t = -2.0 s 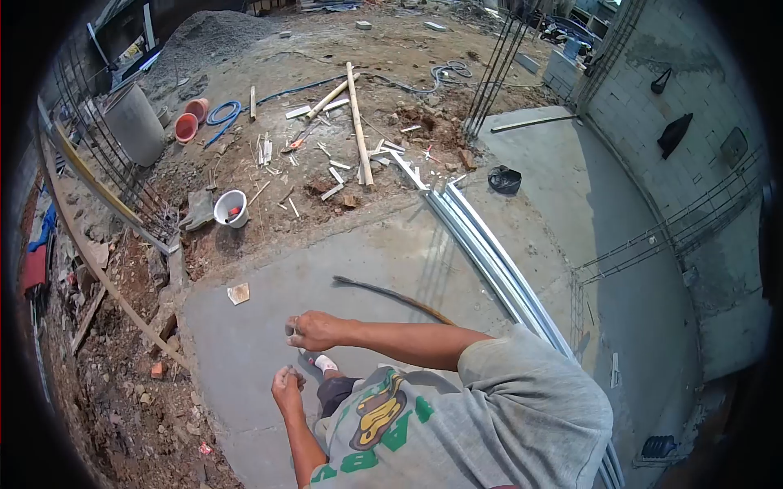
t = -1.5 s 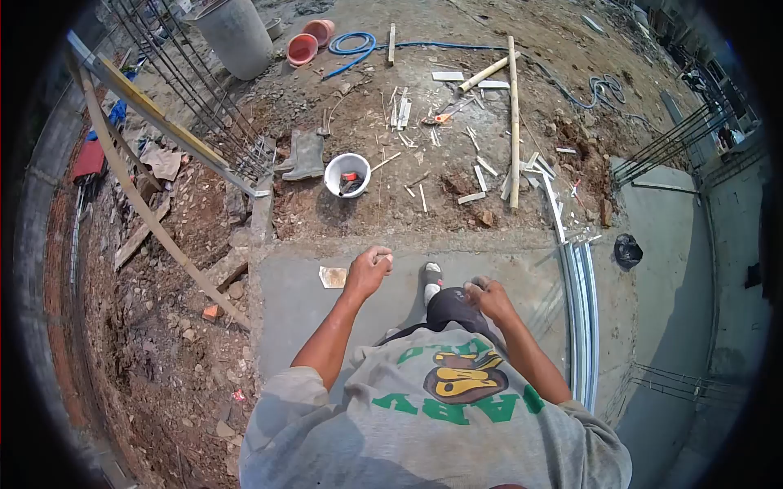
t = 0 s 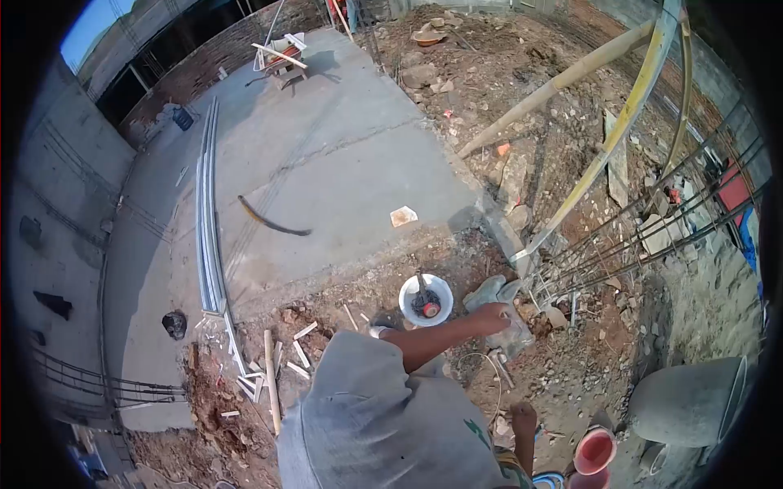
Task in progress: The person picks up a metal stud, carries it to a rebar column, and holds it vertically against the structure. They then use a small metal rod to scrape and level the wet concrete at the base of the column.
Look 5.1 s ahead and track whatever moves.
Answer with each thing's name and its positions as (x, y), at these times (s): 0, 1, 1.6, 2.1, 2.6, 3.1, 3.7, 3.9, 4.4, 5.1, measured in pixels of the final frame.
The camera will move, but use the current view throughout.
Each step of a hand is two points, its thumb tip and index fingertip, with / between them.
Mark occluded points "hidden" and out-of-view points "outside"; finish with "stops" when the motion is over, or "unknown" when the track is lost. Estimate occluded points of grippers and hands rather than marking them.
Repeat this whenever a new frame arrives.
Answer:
silver metal rod with notched tip: (574, 306) (574, 306) (574, 306) (574, 306) (576, 288) (601, 313) (597, 345) (540, 334) (413, 411) (290, 334)
left hand: (509, 328)/(510, 323) (553, 383)/(552, 379) (556, 341)/(548, 338) (576, 341)/(570, 343) (562, 352)/(557, 356) (595, 327)/(588, 330) (532, 350)/(523, 346) (432, 400)/(431, 401) (400, 422)/(407, 404) (289, 326)/(304, 333)
right hand: (515, 407)/(516, 407) (576, 409)/(572, 406) (591, 350)/(587, 351) (582, 322)/(582, 323) (575, 305)/(578, 307) (598, 328)/(598, 333) (597, 365)/(594, 358) (550, 356)/(555, 355) (469, 401)/(467, 390) (328, 329)/(335, 321)

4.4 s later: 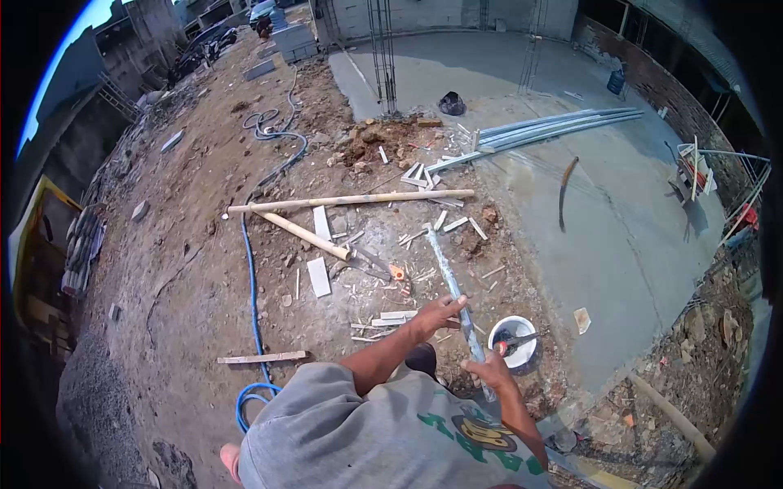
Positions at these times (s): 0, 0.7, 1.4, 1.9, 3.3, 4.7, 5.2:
silver metal rod with notched tip: (461, 309) (510, 211) (615, 226) (641, 176) (665, 117) (683, 112) (686, 112)
left hand: (458, 294)/(466, 305) (524, 203)/(517, 218) (585, 181)/(584, 185) (616, 142)/(615, 146) (652, 99)/(651, 101) (686, 109)/(684, 112) (687, 108)/(686, 111)
right hand: (464, 364)/(472, 364) (523, 239)/(528, 246) (610, 233)/(611, 237) (640, 174)/(641, 177) (663, 113)/(664, 115) (684, 113)/(684, 116) (689, 116)/(689, 118)

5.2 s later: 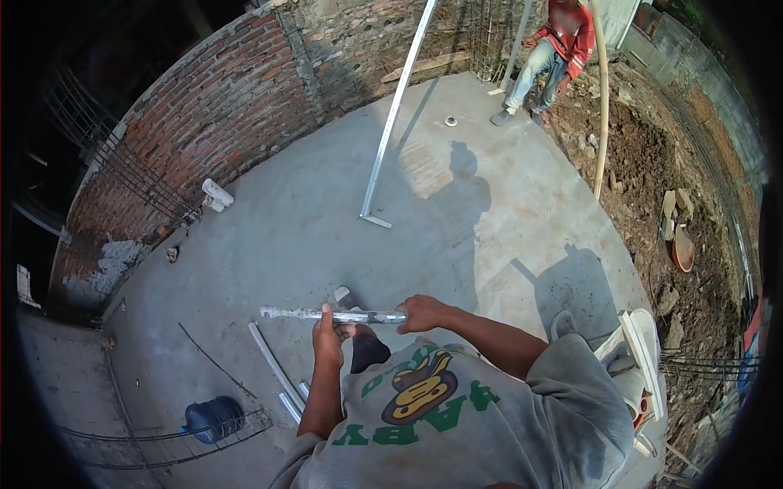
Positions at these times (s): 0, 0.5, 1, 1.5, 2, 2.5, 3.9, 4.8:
silver metal rod with notched tip: (346, 317) (279, 167) (314, 90) (343, 63) (363, 42) (400, 29) (453, 68) hidden
left hand: (323, 306)/(342, 311) (269, 156)/(280, 169) (267, 97)/(270, 106) (308, 73)/(309, 79) (319, 35)/(320, 40) (356, 39)/(354, 42) (456, 29)/(455, 30) unknown
right hand: (402, 331)/(406, 323) (306, 194)/(319, 198) (312, 103)/(317, 107) (333, 72)/(336, 74) (353, 46)/(352, 47) (390, 31)/(389, 32) (442, 68)/(442, 70) unknown

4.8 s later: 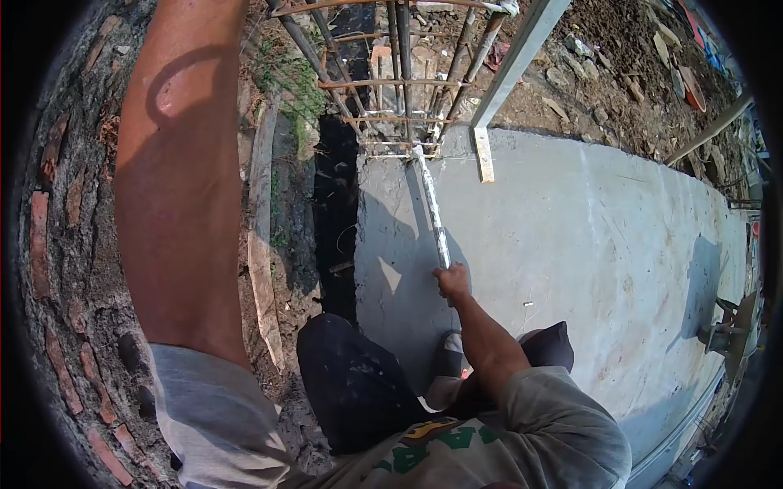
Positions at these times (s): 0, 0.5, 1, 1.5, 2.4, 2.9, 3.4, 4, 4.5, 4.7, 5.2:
silver metal rod with notched tip: hidden hidden (441, 223) (443, 220) (434, 226) (428, 230) (422, 228) (409, 228) (419, 234) (424, 235) (427, 231)

